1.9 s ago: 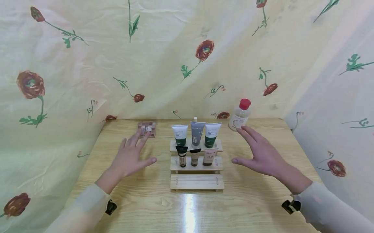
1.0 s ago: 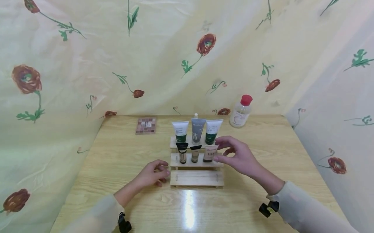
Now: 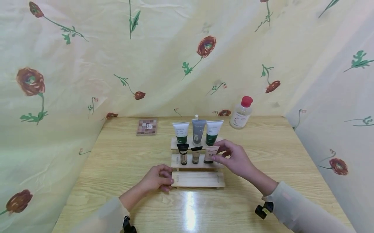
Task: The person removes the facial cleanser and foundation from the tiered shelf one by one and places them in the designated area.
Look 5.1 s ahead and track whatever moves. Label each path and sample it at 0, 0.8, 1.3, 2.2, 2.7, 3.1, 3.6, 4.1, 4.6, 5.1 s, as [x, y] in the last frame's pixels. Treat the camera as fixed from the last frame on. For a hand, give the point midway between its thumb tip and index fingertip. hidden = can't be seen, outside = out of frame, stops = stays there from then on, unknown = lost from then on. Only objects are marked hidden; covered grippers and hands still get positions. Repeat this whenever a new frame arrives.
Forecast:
pink BB cream tube with black cap: [210, 155] [236, 145] [235, 151] stops
right hand: [219, 153] [244, 139] [241, 146] [240, 147] [243, 142] [239, 143] [212, 154] [203, 156] [202, 154] [208, 153]

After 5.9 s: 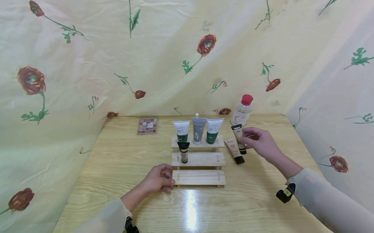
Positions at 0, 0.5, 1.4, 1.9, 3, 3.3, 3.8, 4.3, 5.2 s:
small tan foundation tube with black cap: [240, 139] [249, 144] [247, 149] stops
black and beige foundation tube: [184, 152] [184, 152] [184, 152] [184, 152] [184, 152] [184, 152] [184, 152] [183, 152] [223, 144]
right hand: [246, 135] [254, 140] [251, 145] [253, 142] [206, 153] [196, 153] [191, 152] [190, 153] [228, 143]

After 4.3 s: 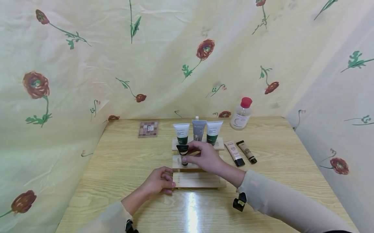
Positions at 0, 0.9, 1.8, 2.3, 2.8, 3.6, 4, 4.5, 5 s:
black and beige foundation tube: [183, 155] [222, 146] [262, 143] [260, 148] [259, 150] [256, 147] stops
right hand: [190, 155] [228, 145] [267, 138] [264, 143] [262, 144] [259, 131] [241, 129] [224, 135] [221, 135]

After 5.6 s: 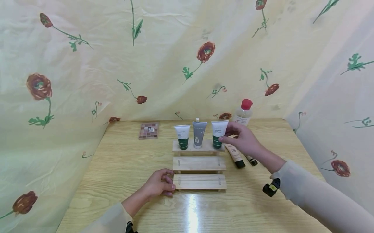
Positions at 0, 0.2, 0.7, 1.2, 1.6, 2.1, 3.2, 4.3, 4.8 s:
white and green cleanser tube: [219, 134] [226, 136] [242, 159] [246, 180] [245, 185] stops
right hand: [226, 134] [234, 137] [251, 158] [254, 178] [252, 182] [252, 183] [240, 148] [207, 137] [205, 136]

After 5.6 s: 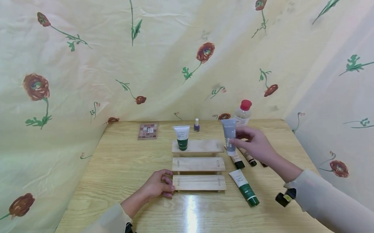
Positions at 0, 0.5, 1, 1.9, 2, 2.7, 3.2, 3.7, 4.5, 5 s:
gray cleanser tube: [230, 137] [257, 160] [265, 180] [267, 189] [267, 189] [268, 190] [276, 204] stops
right hand: [236, 137] [263, 157] [271, 176] [270, 184] [270, 184] [273, 182] [258, 156] [219, 134] [191, 134] [190, 135]

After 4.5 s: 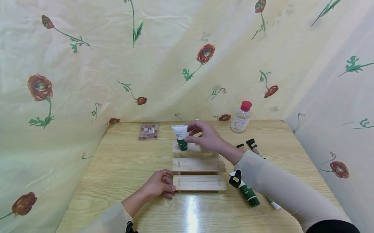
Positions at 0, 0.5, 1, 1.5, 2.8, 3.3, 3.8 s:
white and green cleanser tube: [181, 137] [182, 136] [181, 136] [188, 132] [281, 175] [289, 191] [288, 192]
right hand: [191, 134] [191, 135] [190, 135] [198, 130] [288, 169] [297, 183] [295, 186]

